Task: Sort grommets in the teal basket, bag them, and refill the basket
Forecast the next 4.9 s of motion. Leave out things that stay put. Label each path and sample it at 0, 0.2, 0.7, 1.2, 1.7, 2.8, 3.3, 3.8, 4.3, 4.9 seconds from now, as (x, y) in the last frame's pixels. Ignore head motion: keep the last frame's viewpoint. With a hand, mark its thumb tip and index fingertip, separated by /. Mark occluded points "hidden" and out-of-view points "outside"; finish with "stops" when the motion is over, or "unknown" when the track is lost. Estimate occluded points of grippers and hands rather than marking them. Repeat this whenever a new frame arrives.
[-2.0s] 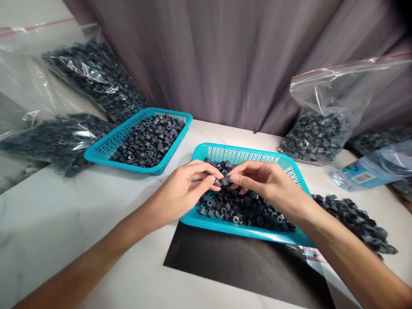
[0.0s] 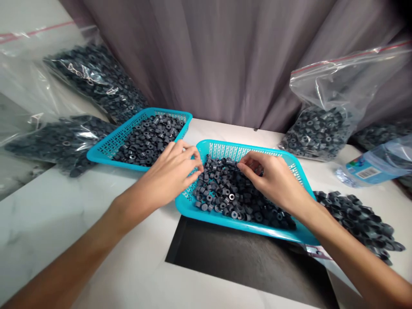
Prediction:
teal plastic basket of grommets: (243, 190) (243, 190) (243, 190) (243, 190) (243, 190) (243, 196) (247, 211) (247, 219) stops
left hand: (201, 170)/(200, 172) (197, 175)/(208, 179) (208, 188)/(207, 183) (226, 183)/(218, 185) (223, 182)/(222, 181) (193, 188)/(206, 181) (206, 178)/(212, 172) (221, 188)/(222, 172) (209, 188)/(204, 186) (202, 180)/(206, 180)
right hand: (240, 165)/(240, 171) (239, 167)/(240, 172) (240, 170)/(242, 176) (226, 178)/(225, 183) (227, 184)/(226, 181) (242, 186)/(236, 177) (238, 188)/(228, 184) (235, 186)/(238, 183) (240, 184)/(235, 181) (232, 175)/(226, 178)

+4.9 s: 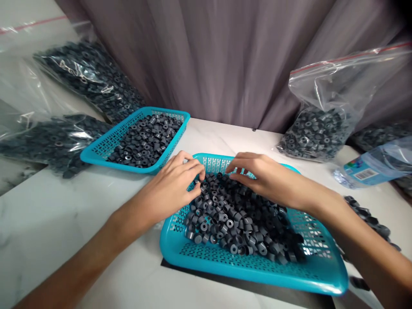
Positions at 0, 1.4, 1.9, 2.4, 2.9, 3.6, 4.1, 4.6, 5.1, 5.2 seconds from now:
teal plastic basket of grommets: (245, 223) (251, 232) (249, 230) (249, 230) (249, 230) (249, 230) (250, 225) (250, 218) (251, 216) (253, 216)
left hand: (199, 182)/(204, 182) (207, 187)/(207, 185) (207, 188)/(208, 174) (208, 180)/(208, 177) (208, 185)/(208, 173) (211, 176)/(211, 168) (202, 169)/(210, 169) (224, 175)/(224, 176) (227, 177)/(224, 179) (228, 176)/(230, 175)
right hand: (229, 177)/(224, 180) (238, 178)/(238, 178) (212, 180)/(212, 184) (232, 172)/(231, 176) (213, 169)/(213, 171) (239, 171)/(239, 172) (267, 170)/(263, 169) (256, 179)/(248, 176) (255, 178)/(256, 180) (256, 177)/(256, 178)

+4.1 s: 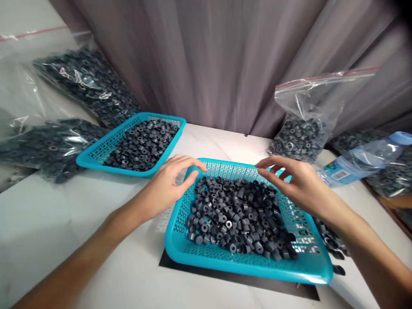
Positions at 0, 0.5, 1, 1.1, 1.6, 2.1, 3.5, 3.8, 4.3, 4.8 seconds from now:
left hand: (200, 172)/(207, 172) (219, 177)/(220, 178) (222, 180)/(220, 181) (224, 179)/(225, 177) (231, 179)/(228, 178) (245, 176)/(247, 174) (255, 183)/(251, 174) (251, 174)/(254, 170) (252, 178)/(255, 169) (250, 178)/(249, 178)
right hand: (258, 172)/(254, 172) (249, 180)/(242, 178) (248, 180)/(249, 182) (249, 179)/(249, 180) (251, 175)/(251, 180) (249, 175)/(249, 175) (250, 171)/(248, 178) (255, 168)/(251, 175) (256, 173)/(253, 171) (257, 176)/(256, 168)

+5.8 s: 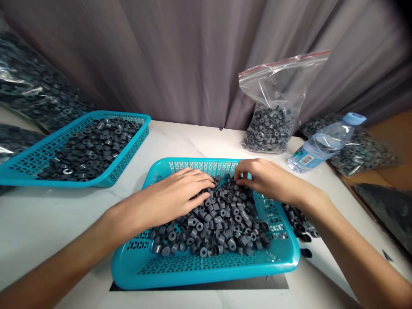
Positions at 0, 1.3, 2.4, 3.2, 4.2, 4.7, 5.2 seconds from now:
left hand: (211, 195)/(220, 188) (211, 171)/(203, 171) (211, 176)/(206, 174) (227, 176)/(224, 167) (221, 178)/(215, 179) (224, 179)/(216, 184) (221, 174)/(217, 177)
right hand: (238, 181)/(236, 183) (241, 174)/(242, 174) (227, 172)/(222, 171) (223, 167)/(223, 170) (222, 171)/(225, 167) (223, 171)/(226, 165) (222, 169)/(221, 166)

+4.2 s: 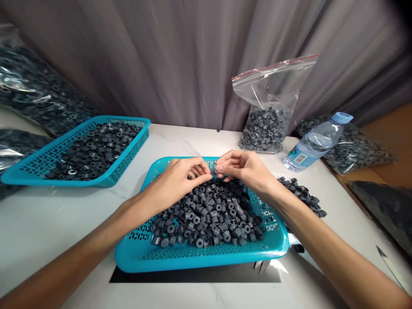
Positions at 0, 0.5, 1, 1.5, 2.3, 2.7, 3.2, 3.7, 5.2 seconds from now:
dark grey rubber grommet: hidden hidden hidden hidden (218, 173) (213, 170) (205, 172) hidden hidden
left hand: (214, 176)/(210, 178) (217, 178)/(210, 182) (214, 173)/(211, 176) (203, 179)/(198, 181) (191, 182)/(195, 168) (216, 177)/(213, 171) (203, 174)/(204, 170) (206, 180)/(209, 174) (220, 173)/(219, 174)
right hand: (214, 170)/(218, 166) (214, 169)/(218, 164) (213, 167)/(214, 165) (212, 168)/(213, 167) (214, 168)/(219, 174) (211, 168)/(214, 173) (216, 169)/(212, 172) (239, 178)/(228, 176) (243, 175)/(239, 177)

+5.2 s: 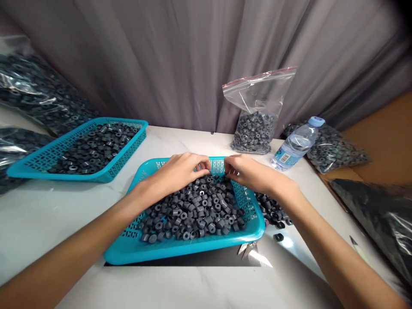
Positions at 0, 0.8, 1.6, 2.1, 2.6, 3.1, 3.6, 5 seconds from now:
left hand: (209, 171)/(209, 172) (211, 191)/(216, 180) (212, 183)/(214, 180) (216, 199)/(221, 189) (225, 183)/(218, 173) (191, 174)/(195, 175) (184, 170)/(187, 166) (201, 176)/(196, 174)
right hand: (231, 174)/(228, 175) (227, 174)/(219, 170) (229, 173)/(222, 170) (237, 181)/(232, 181) (220, 174)/(219, 175) (239, 184)/(234, 183) (230, 173)/(233, 176) (209, 162)/(213, 166)

